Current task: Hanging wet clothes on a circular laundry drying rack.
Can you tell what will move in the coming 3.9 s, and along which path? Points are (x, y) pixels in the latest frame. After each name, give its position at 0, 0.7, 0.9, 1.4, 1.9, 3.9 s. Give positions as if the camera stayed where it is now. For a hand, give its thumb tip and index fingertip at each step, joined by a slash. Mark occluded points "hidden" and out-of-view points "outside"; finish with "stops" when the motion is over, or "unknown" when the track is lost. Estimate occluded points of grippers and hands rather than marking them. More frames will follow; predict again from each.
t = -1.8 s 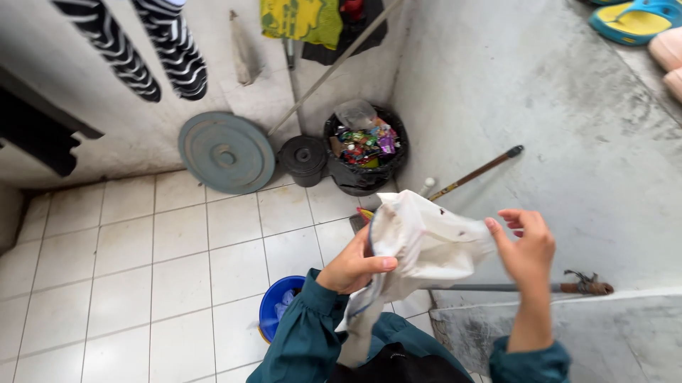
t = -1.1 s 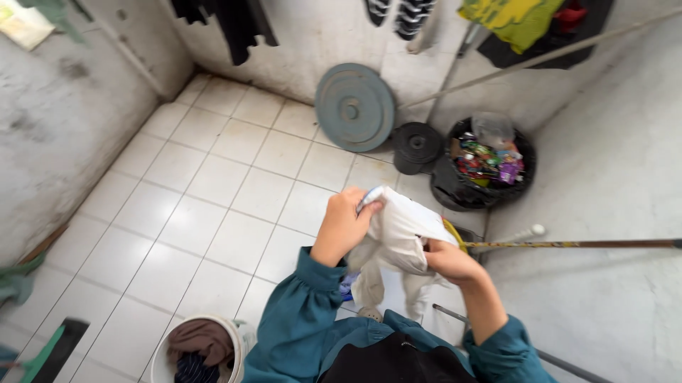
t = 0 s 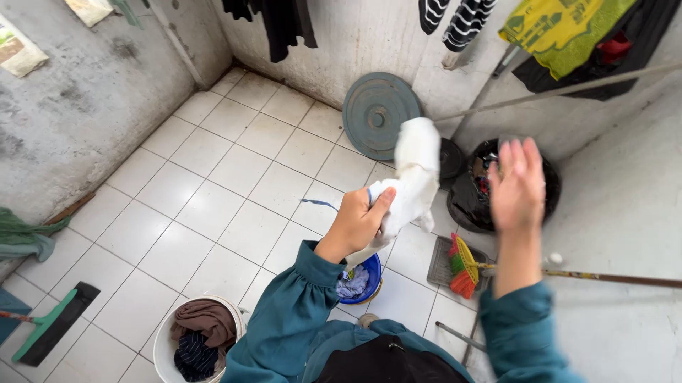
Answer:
white garment with blue trim: (410, 186) (372, 206) (358, 210) (397, 217) (395, 237) outside
left hand: (391, 192)/(389, 209) (328, 221)/(326, 205) (311, 203)/(307, 207) (312, 206)/(319, 191) (314, 189)/(321, 189) (466, 86)/(460, 68)
right hand: (514, 166)/(513, 152) (447, 175)/(430, 177) (426, 181)/(420, 180) (533, 210)/(493, 195) (510, 208)/(508, 200) unknown

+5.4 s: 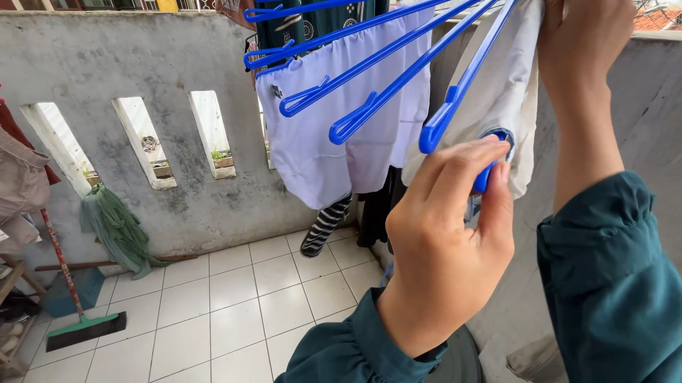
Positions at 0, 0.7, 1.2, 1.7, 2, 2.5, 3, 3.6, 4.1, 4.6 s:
white garment with blue trim: (496, 106) (519, 120) (525, 189) (435, 277) hidden hidden hidden hidden hidden hidden
blue circular drying rack: (426, 53) outside outside hidden hidden hidden hidden hidden hidden hidden
left hand: (499, 166)/(499, 153) (498, 233)/(502, 214) (552, 295)/(557, 264) outside/(372, 357) outside outside outside outside outside outside
right hand: outside (512, 173)/(517, 169) (533, 289)/(552, 296) unknown

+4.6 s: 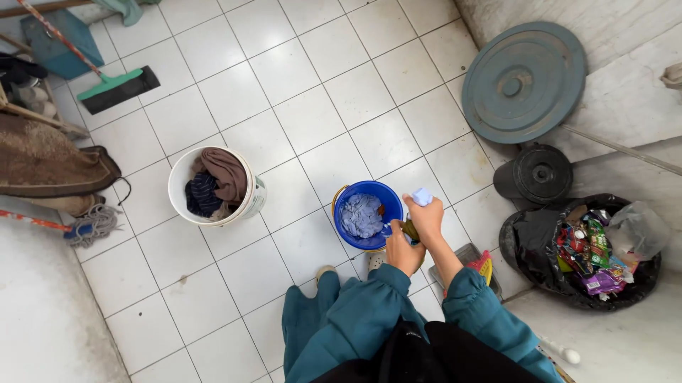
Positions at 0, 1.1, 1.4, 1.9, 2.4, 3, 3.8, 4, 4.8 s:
lavender T-shirt with olive sleeve: (413, 218) (410, 210) (405, 208) (424, 185) (503, 181) (479, 138) (496, 138) (421, 187) (555, 222)
left hand: (424, 237)/(412, 228) (425, 226)/(413, 221) (423, 223)/(401, 200) (377, 163)/(380, 163) (476, 178)/(464, 148) (412, 95)/(399, 79) (502, 143)/(532, 114) (466, 253)/(488, 235) (476, 355)/(498, 352)
right hand: (401, 198)/(408, 203) (400, 190)/(402, 199) (409, 178)/(408, 190) (476, 184)/(479, 187) (574, 136)/(568, 126) (600, 107)/(585, 89) (527, 141)/(512, 123) (450, 162)/(450, 138) (436, 200)/(430, 183)

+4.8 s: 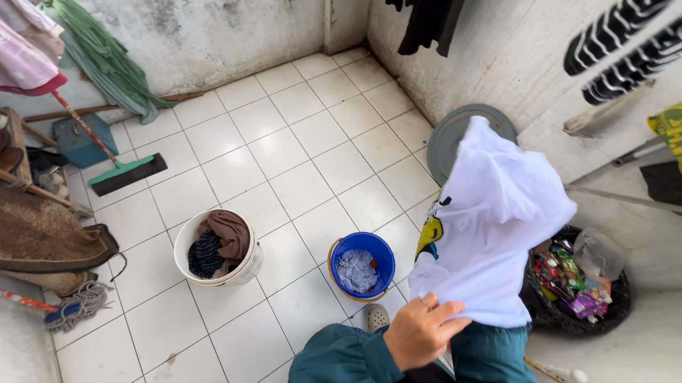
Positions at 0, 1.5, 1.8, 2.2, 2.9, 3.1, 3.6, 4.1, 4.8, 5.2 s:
lavender T-shirt with olive sleeve: (490, 223) (398, 234) (404, 233) (467, 232) (414, 235) (422, 217) (403, 246) (403, 246) (382, 220) (393, 251)
left hand: (449, 326)/(464, 318) (409, 241)/(421, 188) (395, 227)/(403, 179) (431, 250)/(430, 231) (413, 260)/(416, 223) (393, 229)/(391, 207) (366, 227)/(372, 223) (368, 251)/(394, 230) (364, 209)/(360, 198) (391, 228)/(395, 210)
right hand: (408, 227)/(402, 216) (413, 228)/(404, 218) (413, 220)/(402, 219) (550, 151)/(548, 165) (441, 219)/(434, 226) (456, 199)/(451, 204) (466, 206)/(449, 213) (475, 202)/(478, 182) (420, 217)/(420, 210) (415, 231)/(419, 220)

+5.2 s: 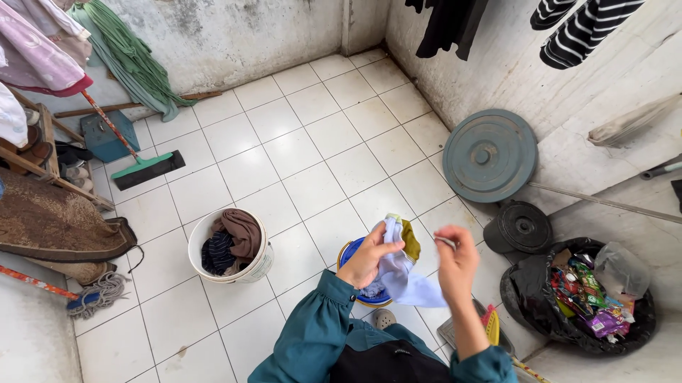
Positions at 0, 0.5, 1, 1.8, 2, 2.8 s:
lavender T-shirt with olive sleeve: (403, 266) (386, 261) (470, 210) (508, 218) (534, 219) (504, 264)
left hand: (401, 242)/(406, 224) (394, 257)/(396, 244) (409, 276)/(403, 236) (401, 265)/(408, 267) (399, 263)/(400, 263) (367, 278)/(380, 281)
right hand: (426, 245)/(430, 234) (404, 254)/(391, 251) (549, 151)/(561, 150) (680, 99)/outside outside outside

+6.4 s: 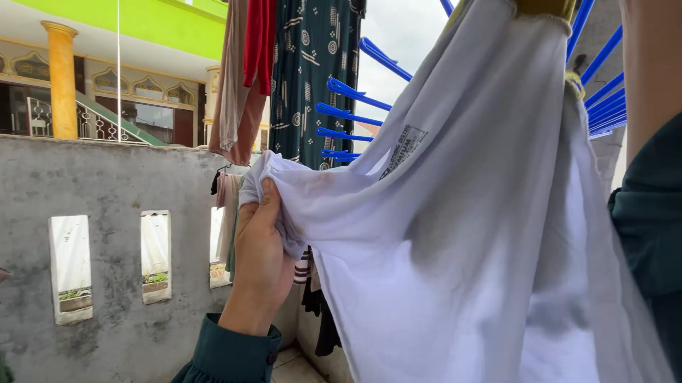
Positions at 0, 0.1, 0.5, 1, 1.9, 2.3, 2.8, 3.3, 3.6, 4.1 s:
lavender T-shirt with olive sleeve: (469, 223) (441, 232) (350, 242) (346, 241) (394, 213) (391, 204) (414, 233) (453, 273) (476, 213) (439, 242)
blue circular drying rack: (533, 117) (533, 117) (533, 117) (533, 117) (507, 157) (514, 155) (485, 162) (493, 159) (490, 160) (463, 178)
left hand: (265, 181)/(277, 158) (249, 186)/(264, 162) (269, 169)/(271, 138) (326, 148)/(289, 110) (359, 112)/(316, 72) (371, 115)/(322, 64) (416, 182)/(409, 151) (405, 239)/(409, 224) (432, 238)/(423, 213) (440, 215)/(398, 175)

